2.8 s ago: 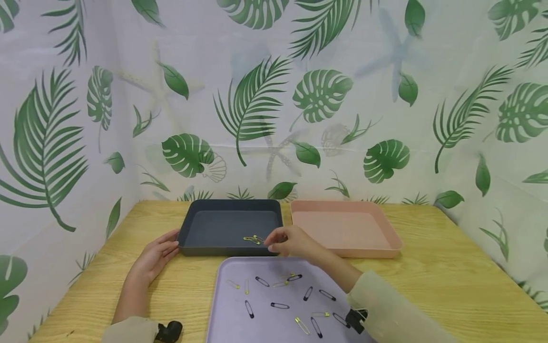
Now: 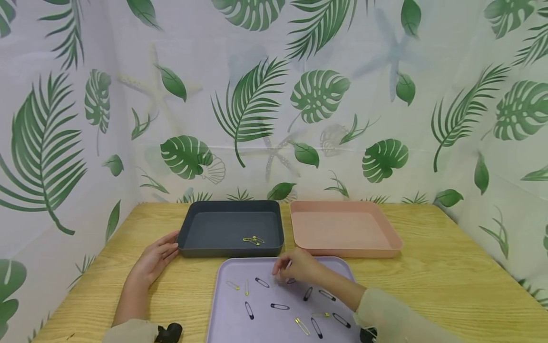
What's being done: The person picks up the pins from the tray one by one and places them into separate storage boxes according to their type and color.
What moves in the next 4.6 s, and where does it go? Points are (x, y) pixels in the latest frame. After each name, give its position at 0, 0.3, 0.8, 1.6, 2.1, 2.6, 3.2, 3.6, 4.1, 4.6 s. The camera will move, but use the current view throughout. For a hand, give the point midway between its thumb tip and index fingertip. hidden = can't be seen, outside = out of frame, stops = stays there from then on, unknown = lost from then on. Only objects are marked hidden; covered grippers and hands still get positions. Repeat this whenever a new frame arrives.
gold safety pin: (276, 280) (263, 258) (251, 231) (250, 227) (256, 234) stops
right hand: (286, 267) (276, 250) (263, 227) (261, 222) (261, 222) (262, 221) (276, 231) (284, 245) (293, 257) (294, 265)

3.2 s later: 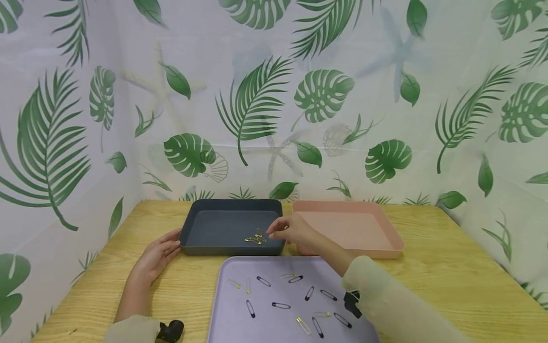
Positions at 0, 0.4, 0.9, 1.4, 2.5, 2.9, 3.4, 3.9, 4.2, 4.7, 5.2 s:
gold safety pin: (289, 276) (289, 276) (289, 276) (289, 276) (288, 276) (285, 270) (273, 254) (262, 239) (258, 231) (254, 227) (253, 225)
right hand: (278, 230) (286, 244) (295, 257) (296, 264) (297, 266) (295, 260) (286, 247) (276, 234) (272, 227) (267, 223) (265, 221)

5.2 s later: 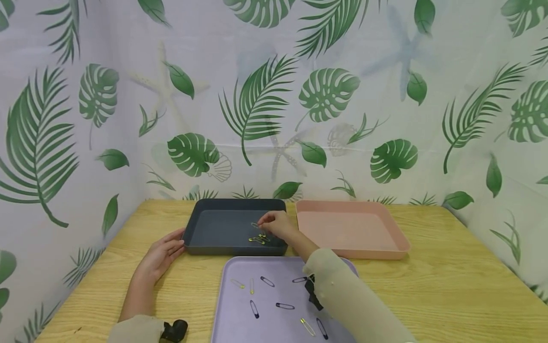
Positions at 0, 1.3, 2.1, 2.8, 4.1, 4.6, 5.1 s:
gold safety pin: (326, 316) (326, 316) (326, 316) (326, 316) (325, 316) (322, 312) (312, 290)
right hand: (269, 221) (286, 229) (304, 253) (324, 278) (330, 303) (327, 300) (319, 279)

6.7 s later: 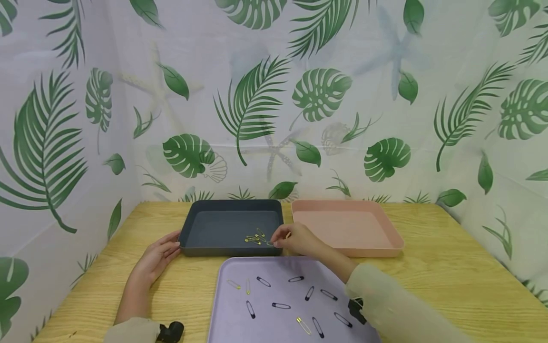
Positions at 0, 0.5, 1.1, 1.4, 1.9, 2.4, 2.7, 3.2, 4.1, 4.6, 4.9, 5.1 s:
gold safety pin: (271, 243) (262, 234) (256, 226) (256, 225) (255, 225) (261, 235) stops
right hand: (282, 238) (275, 228) (269, 222) (268, 220) (268, 221) (269, 220) (269, 221) (275, 230) (289, 261) (300, 283) (307, 295) (308, 300)

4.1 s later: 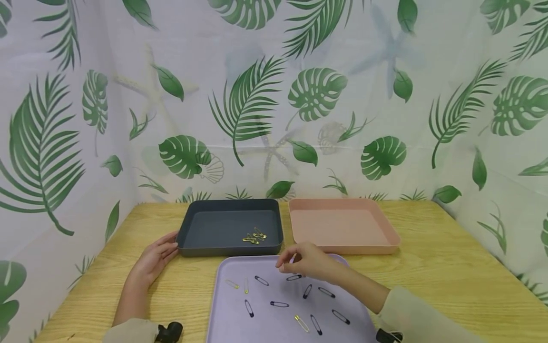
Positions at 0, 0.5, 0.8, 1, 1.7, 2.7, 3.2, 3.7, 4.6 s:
gold safety pin: (301, 323) (301, 323) (301, 323) (301, 323) (298, 321) (296, 315) (287, 295) (278, 270) (262, 244)
right hand: (287, 260) (299, 282) (306, 294) (307, 299) (305, 307) (307, 301) (299, 282) (289, 261) (275, 239)

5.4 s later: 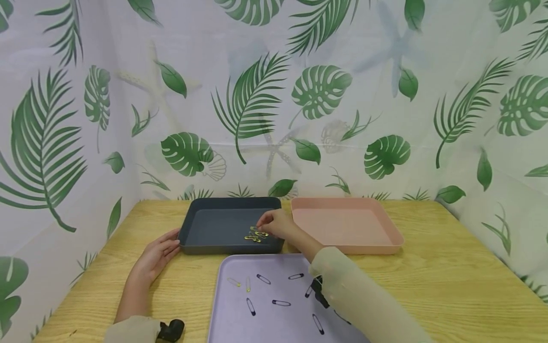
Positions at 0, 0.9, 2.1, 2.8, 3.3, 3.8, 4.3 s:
right hand: (268, 223) (268, 222) (252, 251) (247, 267) (248, 271) stops

